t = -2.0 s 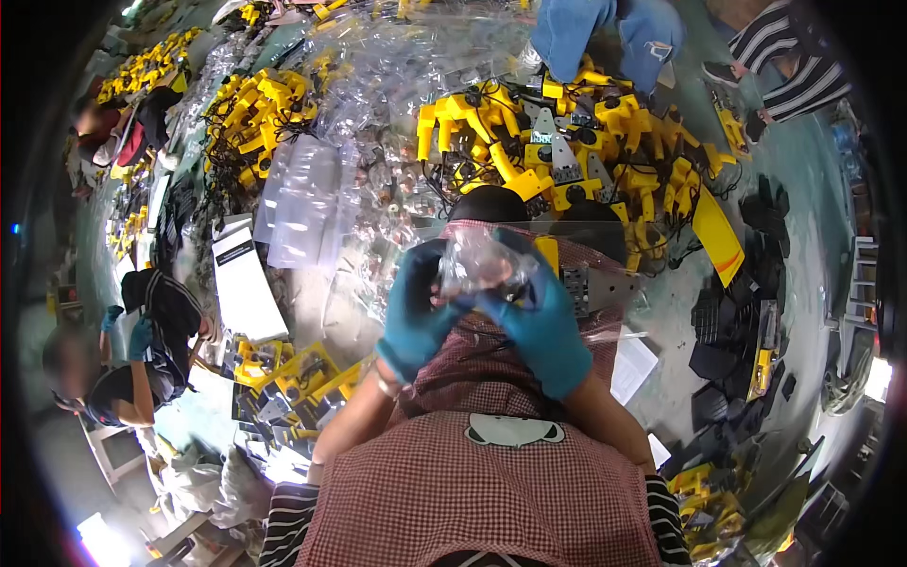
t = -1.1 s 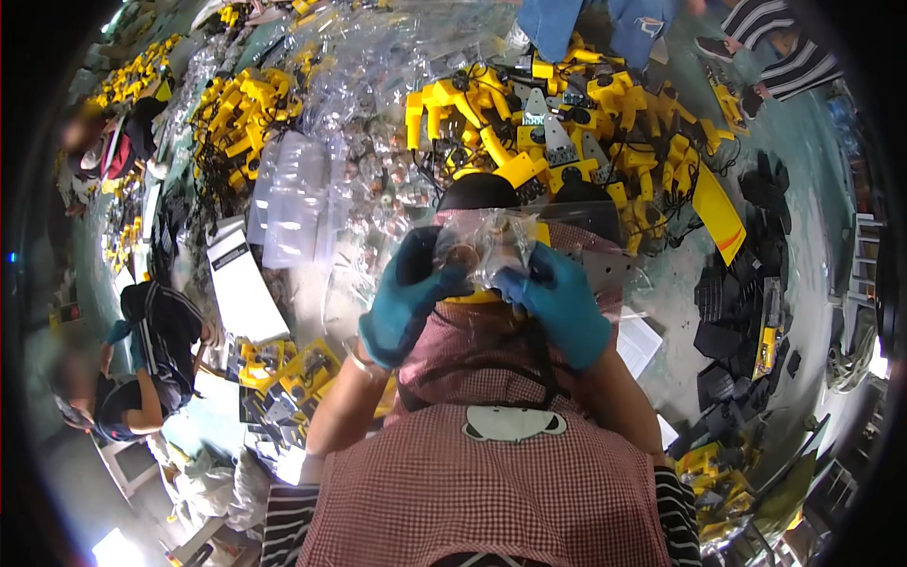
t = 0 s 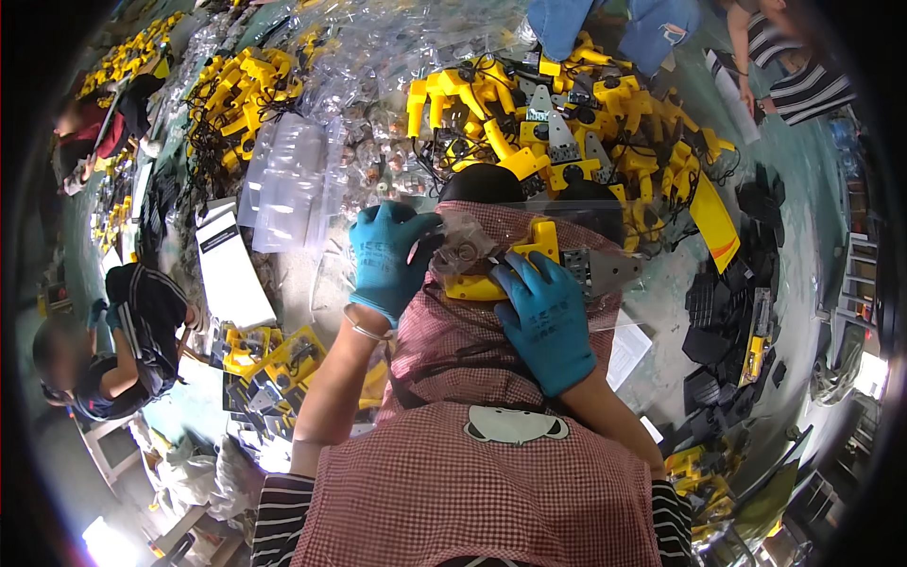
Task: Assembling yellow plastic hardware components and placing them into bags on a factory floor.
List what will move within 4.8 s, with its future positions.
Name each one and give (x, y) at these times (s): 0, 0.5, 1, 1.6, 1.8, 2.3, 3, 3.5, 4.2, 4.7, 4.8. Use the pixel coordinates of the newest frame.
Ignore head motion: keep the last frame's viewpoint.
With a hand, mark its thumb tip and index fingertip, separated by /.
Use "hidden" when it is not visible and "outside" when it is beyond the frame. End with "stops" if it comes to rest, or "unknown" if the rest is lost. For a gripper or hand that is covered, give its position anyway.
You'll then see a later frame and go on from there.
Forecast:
clear plastic blister tray: (531, 262) (521, 258) (524, 262) (534, 255) (548, 255) (569, 260) (574, 252) (611, 242) (617, 258) (608, 268) (594, 271)
yellow tool with metal plate and cord: (548, 262) (550, 262) (555, 267) (548, 247) (556, 250) (560, 251) (551, 248) (578, 237) (595, 249) (593, 263) (582, 266)
left hand: (433, 243)/(431, 224) (434, 243)/(430, 221) (452, 280)/(463, 259) (496, 350)/(493, 273) (486, 325)/(499, 255) (486, 329)/(497, 259) (468, 255)/(492, 216) (499, 272)/(505, 218) (539, 255)/(550, 191) (534, 279)/(538, 211) (521, 293)/(520, 220)
right hand: (502, 308)/(503, 269) (493, 272)/(479, 240) (483, 282)/(480, 255) (507, 285)/(501, 257) (511, 285)/(507, 259) (500, 289)/(504, 256) (660, 319)/(669, 303) (530, 302)/(531, 267) (589, 396)/(599, 396) (669, 359)/(669, 359) (669, 351)/(670, 354)

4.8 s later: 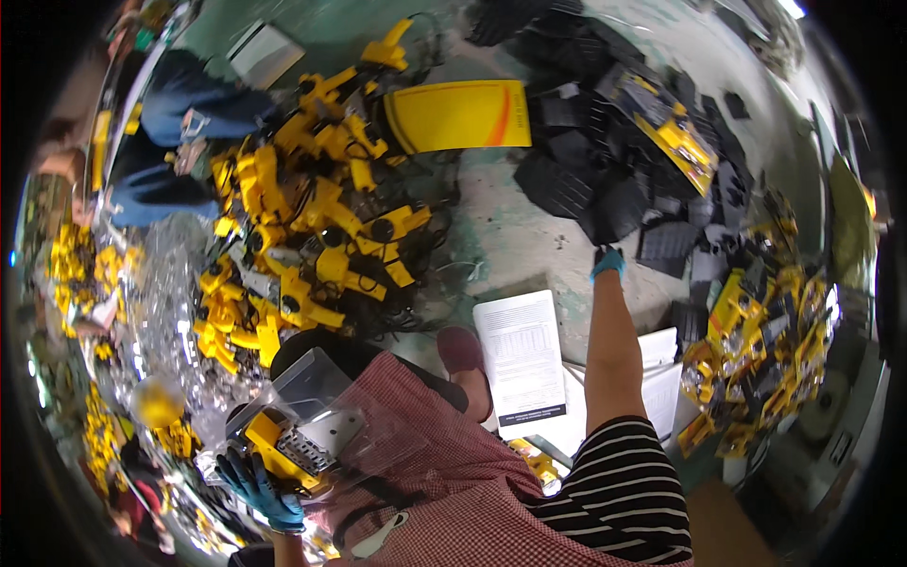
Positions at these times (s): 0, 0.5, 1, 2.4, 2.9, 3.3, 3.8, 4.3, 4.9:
clear plastic blister tray: (309, 432) (311, 428) (294, 431) (300, 436) (309, 462) (301, 469) (307, 467) (300, 470) (306, 462)
yellow tool with metal plate and cord: (289, 449) (302, 436) (253, 418) (302, 477) (319, 501) (304, 497) (286, 491) (268, 484) hidden
black ribbed plastic plate: (615, 208) (579, 181) (249, 493) (277, 465) (279, 518) (266, 515) (278, 507) (261, 516) (273, 541)
printed backing card: (520, 359) (520, 359) (520, 359) (507, 372) (349, 501) (386, 473) (405, 477) (356, 489) (364, 498)
left hand: (289, 491)/(251, 451) (305, 465)/(267, 436) (273, 448)/(243, 429) (296, 480)/(251, 448) (293, 437)/(280, 412) (291, 437)/(284, 418) (286, 423)/(278, 423) (225, 444)/(202, 421) (358, 412)/(355, 384)
right hand: (607, 241)/(612, 239) (634, 183)/(636, 168) (286, 389)/(264, 379) (648, 278)/(647, 242) (426, 408)/(422, 383) (399, 412)/(455, 379) (405, 442)/(446, 403) (470, 295)/(480, 262) (410, 393)/(430, 366)

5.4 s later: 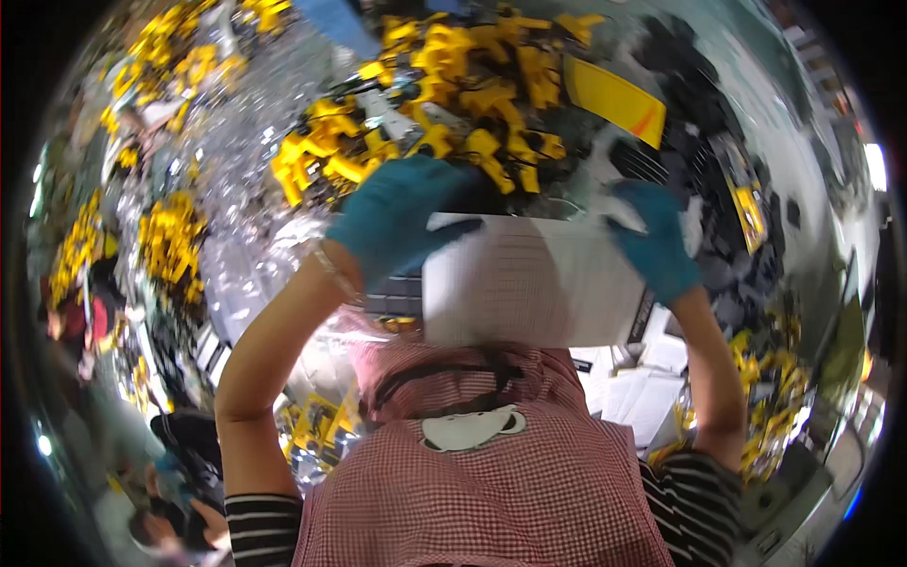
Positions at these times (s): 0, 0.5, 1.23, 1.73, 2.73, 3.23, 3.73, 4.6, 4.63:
small clear bag of round parts: (300, 241) (339, 244) (352, 253) (345, 251) (366, 250) (379, 258) (406, 262) hidden hidden
clear plastic blister tray: (390, 283) (396, 262) (405, 268) (396, 260) (411, 261) (397, 277) (422, 282) hidden hidden
yellow tool with metal plate and cord: hidden (363, 279) hidden hidden (391, 284) (405, 290) hidden hidden hidden
black ribbed plastic plate: (397, 293) (421, 259) (423, 271) (414, 259) (438, 267) hidden hidden hidden hidden
printed backing card: (541, 281) (566, 250) (546, 241) (528, 238) (579, 242) (544, 243) (551, 258) (540, 254) (536, 252)
left hand: (441, 212)/(445, 179) (317, 245)/(325, 236) (415, 328)/(412, 298) (433, 319)/(427, 300) (331, 274)/(284, 243) (370, 299)/(350, 261) (397, 303)/(388, 258) (407, 264)/(400, 239) (407, 260)/(396, 234)
right hand: (622, 221)/(629, 199) (681, 238)/(662, 259) (657, 219)/(668, 201) (450, 289)/(434, 289) (698, 197)/(699, 196) (665, 196)/(648, 216) (671, 200)/(656, 222) stops

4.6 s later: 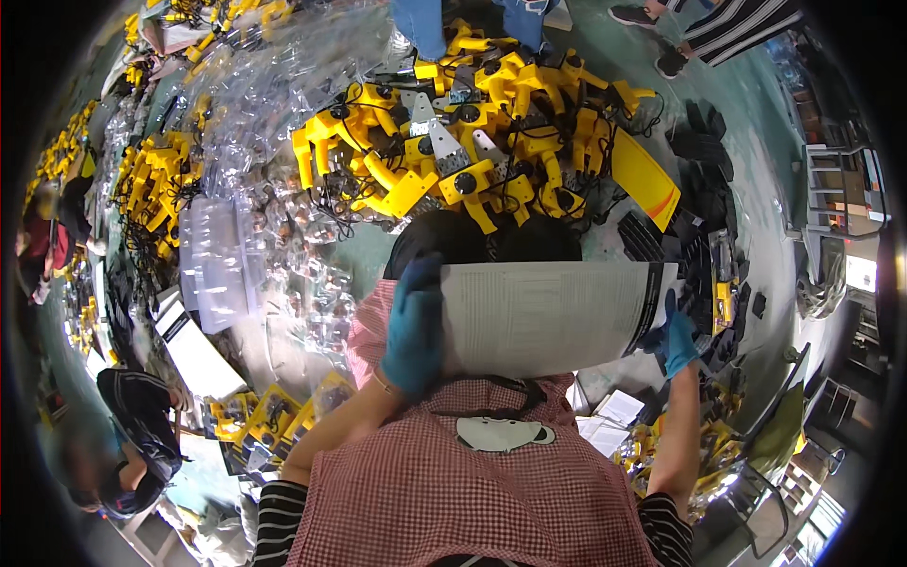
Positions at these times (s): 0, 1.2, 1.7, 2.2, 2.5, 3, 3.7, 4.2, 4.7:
printed backing card: (553, 318) (516, 302) (510, 276) (495, 273) (474, 286) (468, 286) (449, 278) (618, 373) hidden
left hand: (451, 311)/(452, 286) (400, 358)/(376, 295) (391, 326)/(371, 270) (375, 318)/(365, 271) (365, 308)/(358, 260) (337, 268)/(355, 279) (334, 281)/(334, 249) (349, 195)/(336, 188) (385, 188)/(367, 184)
right hand: (671, 293)/(651, 304) (629, 284)/(616, 294) (620, 260)/(615, 265) (643, 248)/(628, 235) (514, 261)/(531, 227) (372, 314)/(356, 282) (496, 318)/(493, 278) (627, 400)/(623, 387) (590, 401)/(595, 392)

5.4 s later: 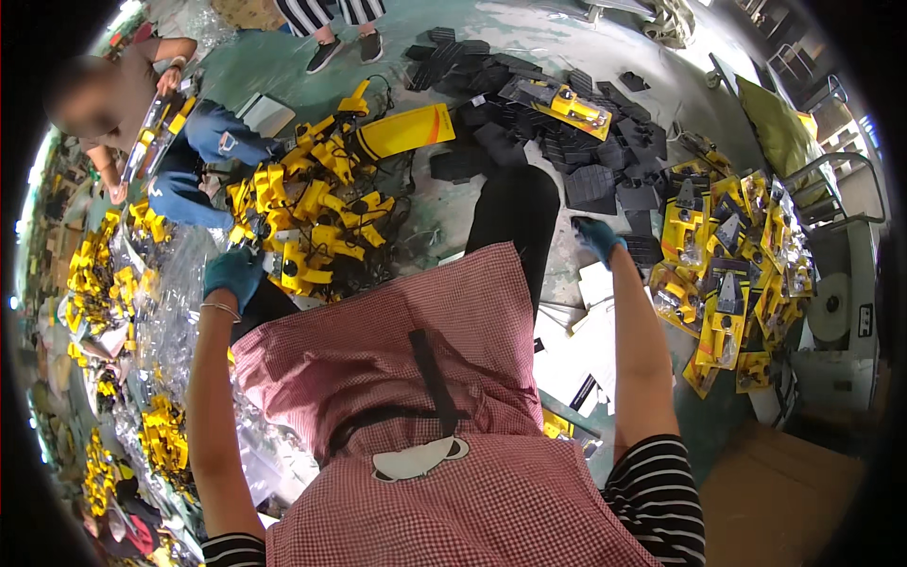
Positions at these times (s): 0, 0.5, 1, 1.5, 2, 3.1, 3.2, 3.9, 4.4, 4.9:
packaged yellow tool: (560, 106) (560, 106) (557, 99) (559, 79) (628, 194) (634, 220) stops
heap of black plastic plates: (517, 125) (517, 125) (517, 125) (517, 125) (517, 125) (519, 143) (534, 150) (467, 152) stops
left hand: (264, 256)/(248, 260) (358, 238)/(344, 224) (340, 214)/(341, 198) (346, 201)/(352, 190) (342, 203)/(347, 194) (462, 110)/(455, 93) (478, 121)/(476, 103) (326, 207)/(334, 184) (320, 227)/(323, 209) (291, 240)/(296, 228)
right hand: (574, 219)/(569, 220) (653, 224)/(658, 222) (574, 134)/(573, 120) (581, 106)/(582, 97) (703, 199)/(713, 197) (650, 177)/(635, 165) (599, 154)/(607, 154) (602, 179)/(607, 181) (577, 176)/(566, 170) (594, 324)/(595, 323)

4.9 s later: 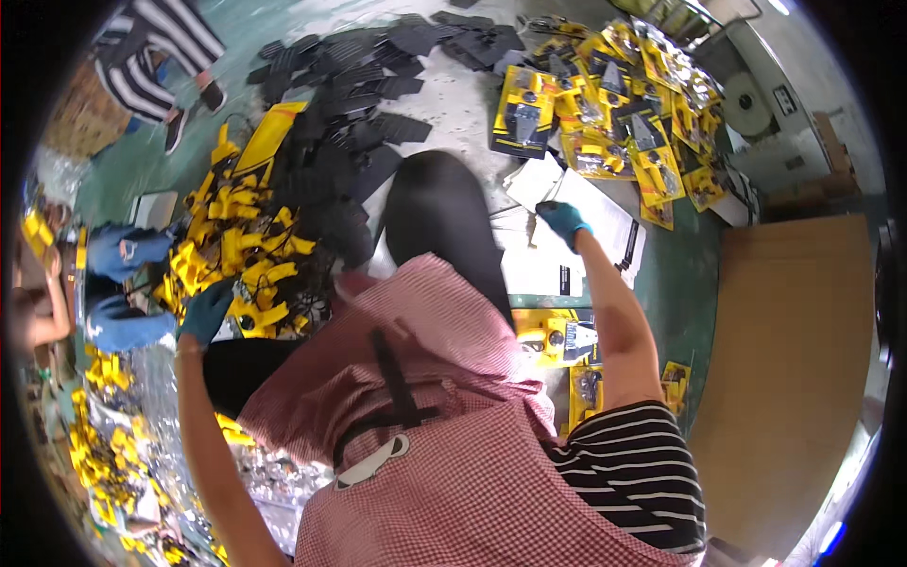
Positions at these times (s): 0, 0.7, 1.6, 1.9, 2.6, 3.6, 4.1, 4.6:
neat stack of printed cards: (536, 258) (415, 262) (473, 254) (473, 254) (473, 254) hidden hidden hidden
fanned stack of printed cards: (592, 215) (592, 215) (572, 224) (586, 208) (567, 211) (416, 202) (423, 218) (430, 234)
left hand: (223, 299)/(222, 288) (181, 384)/(189, 381) (175, 439)/(179, 440) (183, 455)/(187, 454) (170, 439)/(174, 434) (376, 503)/(376, 501) (373, 482)/(384, 490) (384, 534)/(375, 534)
right hand: (525, 208)/(525, 207) (421, 250)/(428, 230) (611, 263)/(594, 270) (625, 233)/(603, 247) (585, 251)/(570, 249) (375, 292)/(368, 293) (360, 331)/(361, 332) (369, 239)/(367, 235)

